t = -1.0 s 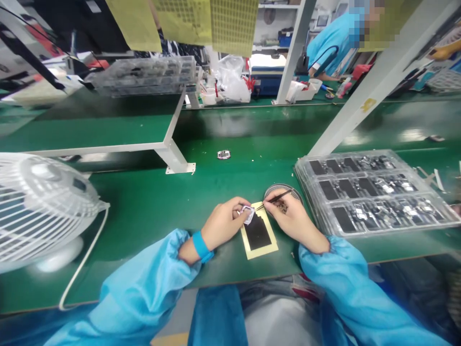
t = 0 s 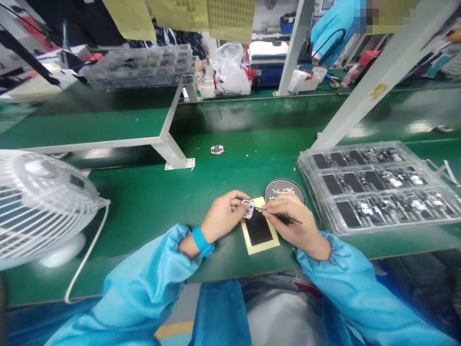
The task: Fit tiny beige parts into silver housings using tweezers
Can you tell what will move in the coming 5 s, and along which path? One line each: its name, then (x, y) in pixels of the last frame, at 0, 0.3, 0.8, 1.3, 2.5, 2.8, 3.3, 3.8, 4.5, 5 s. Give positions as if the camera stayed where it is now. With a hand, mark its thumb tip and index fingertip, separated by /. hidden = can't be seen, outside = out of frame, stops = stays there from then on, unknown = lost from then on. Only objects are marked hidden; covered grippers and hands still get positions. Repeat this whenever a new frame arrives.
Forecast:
black tweezers: (272, 213) (276, 216) (283, 214) (282, 215) (383, 201) (394, 205) (328, 216) (281, 215) (280, 209) (283, 209)
silver watch housing: (247, 208) (248, 208) (249, 209) (250, 209) (247, 210) (250, 211) (254, 212) (253, 208) (259, 211) (259, 209)
small circuit board: hidden hidden hidden hidden (371, 206) (371, 206) (307, 214) (259, 212) stops
left hand: (251, 205)/(249, 201) (251, 206)/(250, 201) (251, 204)/(250, 202) (251, 206)/(253, 201) (256, 204)/(254, 201) (251, 198)/(256, 203) (258, 213)/(258, 204) (254, 211)/(259, 199) (262, 222)/(263, 202) (262, 220)/(260, 200)
right hand: (268, 215)/(266, 214) (267, 215)/(264, 214) (267, 217)/(269, 215) (265, 218)/(265, 216) (368, 200)/(369, 197) (368, 213)/(377, 202) (311, 219)/(318, 218) (262, 221)/(265, 228) (263, 215)/(276, 229) (261, 213)/(272, 215)

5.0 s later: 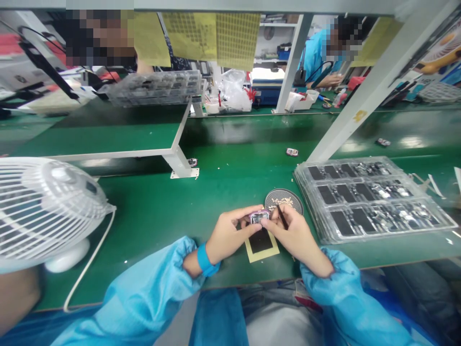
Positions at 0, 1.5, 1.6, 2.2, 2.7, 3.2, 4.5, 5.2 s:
black tweezers: (282, 216) (278, 213) (281, 212) (277, 214) (301, 232) (312, 235) (286, 216) (305, 227)
silver watch housing: (259, 217) (257, 220) (257, 220) (255, 221) (239, 176) (202, 162) stops
silver watch housing: (292, 152) (292, 152) (292, 152) (292, 152) (292, 152) (287, 148) (254, 221) (258, 217)
small circuit board: (259, 218) (257, 220) (258, 220) (256, 221) (237, 176) hidden hidden hidden
left hand: (263, 226)/(261, 208) (259, 222)/(263, 216) (257, 222)/(262, 217) (254, 221)/(260, 215) (237, 178)/(236, 172) (281, 157)/(281, 149) (258, 228)/(262, 225) (260, 222)/(262, 215)
right hand: (262, 220)/(272, 222) (264, 213)/(266, 214) (266, 213)/(265, 214) (268, 213)/(270, 215) (296, 234)/(292, 238) (300, 237)/(296, 244) (274, 220)/(273, 219) (285, 227)/(285, 226)

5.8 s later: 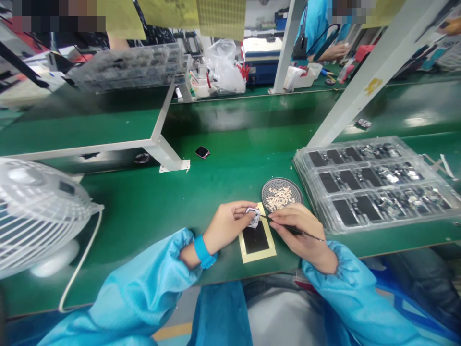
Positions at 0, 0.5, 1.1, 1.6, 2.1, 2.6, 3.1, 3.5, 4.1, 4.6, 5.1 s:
black tweezers: (292, 228) (292, 224) (292, 221) (437, 197) (435, 198) (433, 199) (286, 217) (283, 210) (285, 209) (277, 208) (278, 209)
small circuit board: hidden hidden hidden hidden hidden (393, 203) (263, 215) (261, 212) stops
left hand: (257, 215)/(258, 206) (255, 216)/(258, 206) (256, 216)/(259, 207) (258, 215)/(255, 198) (261, 210)/(255, 212) (256, 204)/(260, 212) (258, 221)/(263, 202) (262, 224)/(263, 200) (260, 219)/(261, 200) (262, 221)/(265, 206) (260, 219)/(265, 211)
right hand: (274, 224)/(275, 223) (273, 225)/(274, 222) (273, 224)/(277, 225) (396, 198)/(385, 205) unknown

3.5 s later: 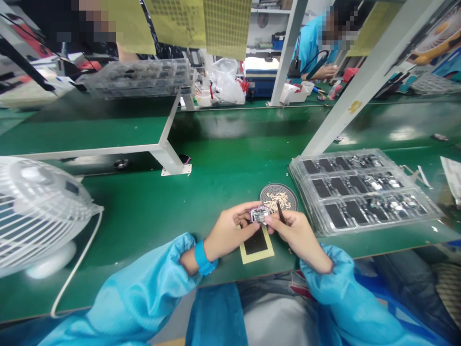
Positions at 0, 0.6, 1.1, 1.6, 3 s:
black tweezers: (280, 212) (282, 212) (275, 211) (275, 211) (269, 214)
left hand: (261, 226)/(261, 204) (259, 220)/(260, 203) (261, 222)/(263, 208) (259, 220)/(264, 213) (253, 220)/(260, 214)
right hand: (265, 218)/(269, 230) (263, 216)/(270, 220) (257, 217)/(263, 218) (257, 215)/(264, 219) (264, 215)/(263, 216)

